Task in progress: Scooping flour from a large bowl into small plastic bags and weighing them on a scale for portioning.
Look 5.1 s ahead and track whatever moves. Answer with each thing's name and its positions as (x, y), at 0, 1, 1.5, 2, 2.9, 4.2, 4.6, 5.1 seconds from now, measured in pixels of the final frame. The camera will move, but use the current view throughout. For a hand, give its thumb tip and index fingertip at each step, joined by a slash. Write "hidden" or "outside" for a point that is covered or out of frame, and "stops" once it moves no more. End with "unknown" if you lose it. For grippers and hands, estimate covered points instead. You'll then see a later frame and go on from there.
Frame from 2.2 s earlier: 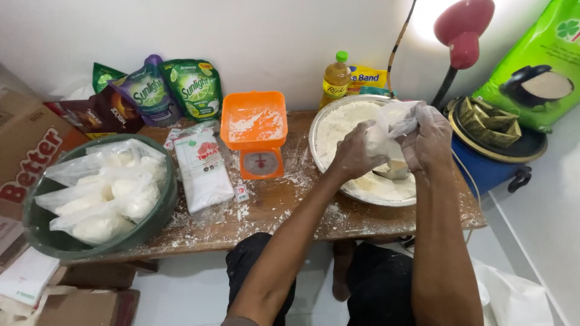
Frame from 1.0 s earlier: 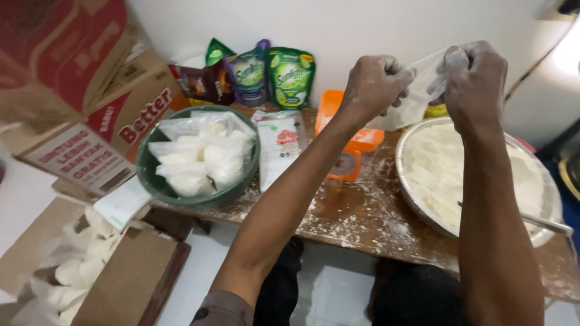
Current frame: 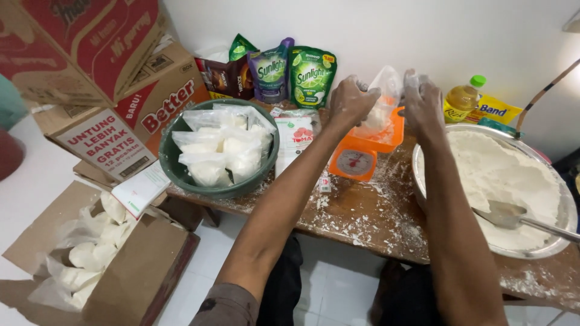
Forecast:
clear plastic bag of flour: (381, 101) (379, 102) (379, 102) (379, 102) (382, 99) (479, 146) (470, 146) (484, 153)
metal scoop: (515, 217) (515, 217) (515, 217) (515, 217) (515, 217) (515, 217) (520, 221) (530, 214)
left hand: (374, 92)/(367, 95) (310, 96)/(320, 97) (313, 99)/(321, 101) (335, 79)/(336, 90) (379, 81)/(378, 92) (488, 117)/(485, 125) (478, 117)/(479, 122) (494, 121)/(493, 128)
right hand: (402, 77)/(398, 93) (449, 104)/(434, 113) (441, 115)/(432, 114) (434, 112)/(424, 111) (402, 94)/(388, 109) (550, 161)/(556, 167) (552, 225)/(545, 223) (559, 226)/(548, 229)

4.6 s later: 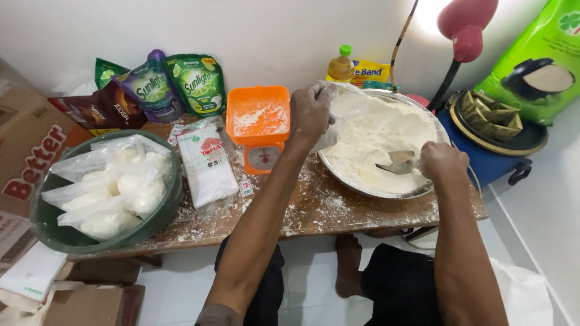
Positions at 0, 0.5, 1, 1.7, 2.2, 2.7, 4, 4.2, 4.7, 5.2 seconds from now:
clear plastic bag of flour: (340, 113) (353, 116) (354, 113) (360, 112) (388, 133) (398, 146) (390, 139) stops
metal scoop: (408, 163) (407, 156) (388, 163) (401, 151) (470, 143) (439, 154) (408, 129) (419, 122) (420, 157) (418, 160)
left hand: (332, 86)/(337, 90) (347, 87)/(350, 93) (343, 85)/(349, 92) (352, 86)/(357, 93) (382, 109)/(374, 128) (396, 125)/(394, 126) (376, 126)/(374, 138) (375, 128)/(378, 139) (375, 124)/(374, 135) (377, 123)/(378, 132)
right hand: (429, 159)/(426, 158) (429, 159)/(425, 164) (405, 175)/(403, 178) (414, 161)/(411, 158) (486, 158)/(491, 150) (456, 164)/(455, 162) (432, 112)/(426, 125) (450, 109)/(444, 121) (450, 153)/(443, 163) (430, 158)/(437, 146)

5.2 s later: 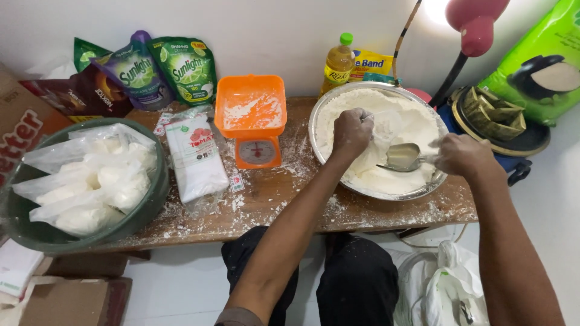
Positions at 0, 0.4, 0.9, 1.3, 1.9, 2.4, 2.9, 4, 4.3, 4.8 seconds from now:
clear plastic bag of flour: (378, 136) (376, 138) (385, 135) (392, 133) (395, 141) (403, 135) (405, 131) (242, 71) (242, 86) (244, 87)
left hand: (369, 119)/(371, 129) (371, 119)/(371, 119) (378, 120)/(368, 106) (389, 112)/(391, 90) (388, 116)/(389, 98) (397, 107)/(395, 111) (398, 103)/(395, 96) (221, 29)/(217, 21) (222, 57)/(221, 54) (228, 63)/(225, 63)
right hand: (423, 158)/(431, 146) (394, 121)/(389, 127) (407, 111)/(401, 121) (418, 117)/(412, 123) (424, 121)/(428, 130) (435, 108)/(433, 118) (440, 105)/(437, 116) (253, 19)/(261, 31) (249, 49)/(256, 61) (248, 54)/(259, 64)

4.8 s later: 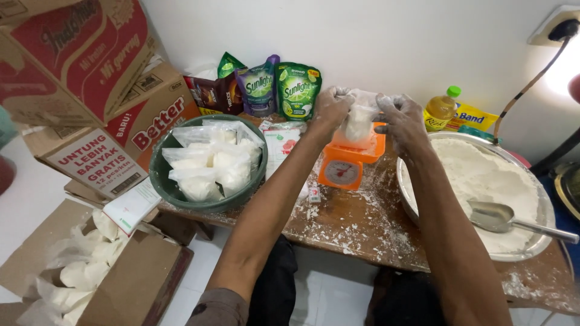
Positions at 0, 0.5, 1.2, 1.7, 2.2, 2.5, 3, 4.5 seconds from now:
left hand: (353, 96)/(348, 95) (355, 95)/(348, 100) (351, 96)/(348, 97) (352, 91)/(346, 100) (342, 84)/(347, 100) (335, 81)/(342, 100) (302, 89)/(314, 96) (351, 86)/(349, 96)
right hand: (379, 93)/(381, 102) (370, 101)/(378, 105) (369, 88)/(371, 97) (359, 90)/(363, 100) (382, 86)/(378, 101) (389, 85)/(380, 101) (422, 105)/(411, 110) (377, 101)/(374, 101)

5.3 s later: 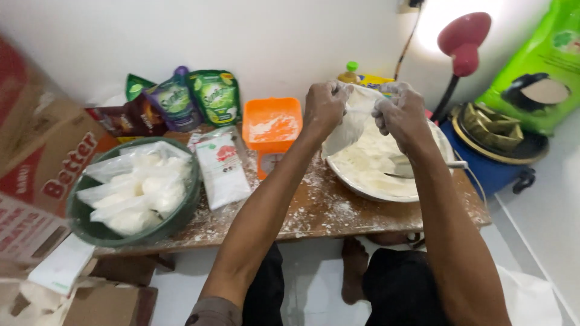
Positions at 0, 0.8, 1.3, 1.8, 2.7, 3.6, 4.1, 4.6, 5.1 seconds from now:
clear plastic bag of flour: (352, 118) (370, 130) (370, 127) (371, 126) (388, 139) (405, 150) (398, 145) (391, 144) (387, 147)
metal scoop: (408, 168) (413, 166) (420, 154) (393, 155) (470, 144) (430, 139) (421, 126) (431, 156) (415, 164)
left hand: (348, 87)/(347, 100) (368, 102)/(369, 113) (365, 102)/(367, 110) (365, 102)/(366, 112) (380, 113)/(374, 132) (401, 131)/(394, 146) (389, 127)/(383, 143) (381, 124)/(376, 138) (379, 127)/(380, 134)
right hand: (378, 98)/(381, 89) (432, 166)/(428, 175) (440, 161)/(439, 162) (411, 166)/(413, 168) (480, 155)/(484, 153) (461, 130)/(464, 143) (451, 110)/(446, 120) (446, 157)/(447, 155) (426, 145)/(435, 145)

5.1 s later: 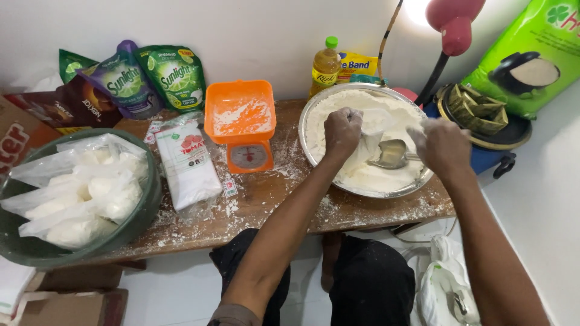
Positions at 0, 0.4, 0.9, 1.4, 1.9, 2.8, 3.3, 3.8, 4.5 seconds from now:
clear plastic bag of flour: (368, 136) (361, 134) (381, 124) (384, 112) (385, 110) (384, 114) (352, 110) (265, 63) (228, 92)
left hand: (359, 113)/(361, 122) (352, 118)/(350, 112) (379, 105)/(382, 88) (370, 142)/(363, 102) (350, 144)/(352, 117) (377, 91)/(377, 96) (345, 93)/(338, 104) (246, 34)/(236, 51) (210, 83)/(210, 85)
right hand: (410, 133)/(419, 132) (381, 117)/(376, 116) (418, 107)/(413, 105) (411, 91)/(411, 87) (418, 89)/(421, 86) (416, 99)/(410, 96) (377, 73)/(369, 72) (285, 6)/(266, 0) (236, 54)/(228, 55)

